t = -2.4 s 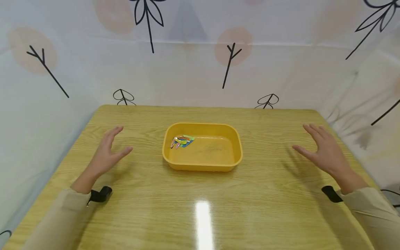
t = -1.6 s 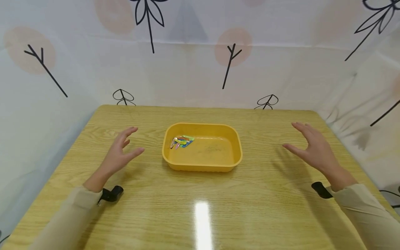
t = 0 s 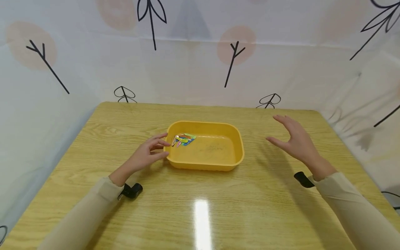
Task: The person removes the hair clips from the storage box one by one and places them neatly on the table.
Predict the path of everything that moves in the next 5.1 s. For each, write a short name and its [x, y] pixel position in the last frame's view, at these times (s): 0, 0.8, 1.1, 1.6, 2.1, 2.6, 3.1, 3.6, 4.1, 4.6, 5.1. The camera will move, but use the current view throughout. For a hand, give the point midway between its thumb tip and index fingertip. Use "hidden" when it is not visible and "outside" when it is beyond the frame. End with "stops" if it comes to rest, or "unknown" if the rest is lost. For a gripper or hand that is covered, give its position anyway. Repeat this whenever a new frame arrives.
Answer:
right hand: [276, 129] [261, 122] [255, 121] [243, 120] [233, 119] [224, 119] [214, 120] [205, 124] [199, 130] [196, 135] [190, 139]

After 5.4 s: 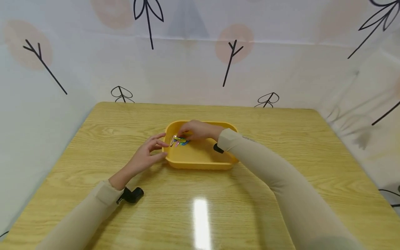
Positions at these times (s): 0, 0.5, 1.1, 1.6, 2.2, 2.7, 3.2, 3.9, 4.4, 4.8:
yellow hair clip: [181, 140] [181, 140] [179, 142] [178, 142] [178, 141] [184, 129] [198, 125] [215, 122] [227, 119] [238, 118]
right hand: [186, 139] [186, 144] [185, 142] [183, 147] [184, 142] [190, 131] [204, 126] [221, 123] [233, 121] [244, 119]

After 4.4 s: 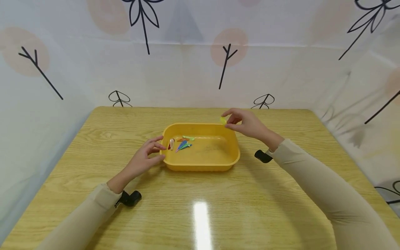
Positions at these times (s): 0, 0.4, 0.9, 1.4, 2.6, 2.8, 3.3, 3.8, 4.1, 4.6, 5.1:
yellow hair clip: [223, 121] [233, 120] [241, 122] [245, 128] [251, 140] stops
right hand: [229, 123] [240, 121] [247, 124] [250, 128] [257, 138] [256, 139] [256, 139] [256, 139] [257, 137] [256, 130] [252, 124]

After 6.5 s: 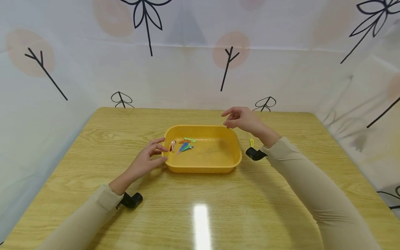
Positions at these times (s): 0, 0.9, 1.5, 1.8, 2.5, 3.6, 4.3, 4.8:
right hand: [229, 120] [210, 125] [196, 131] [190, 135] [180, 142] [177, 146] [179, 145] [177, 141]

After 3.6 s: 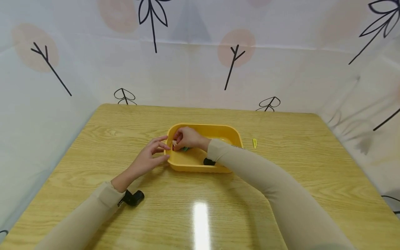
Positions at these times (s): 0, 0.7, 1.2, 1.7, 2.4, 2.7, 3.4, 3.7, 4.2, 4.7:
pale pink hair clip: [175, 144] [175, 143] [174, 139] [175, 134] [189, 128] [197, 128] [221, 129] [229, 130] [242, 133] [254, 134]
right hand: [180, 145] [182, 144] [180, 140] [181, 134] [194, 128] [203, 127] [227, 127] [235, 129] [248, 132] [261, 134]

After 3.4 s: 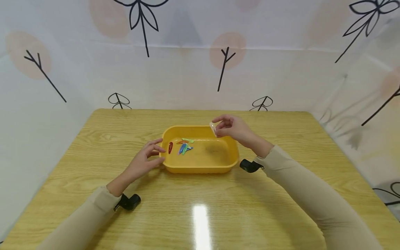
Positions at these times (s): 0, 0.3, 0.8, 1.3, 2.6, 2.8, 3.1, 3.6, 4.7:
pale pink hair clip: [214, 129] [222, 130] [234, 132] [247, 133] [255, 141] stops
right hand: [220, 128] [228, 129] [241, 132] [254, 133] [263, 140] [262, 142] [261, 142] [261, 142] [264, 134]

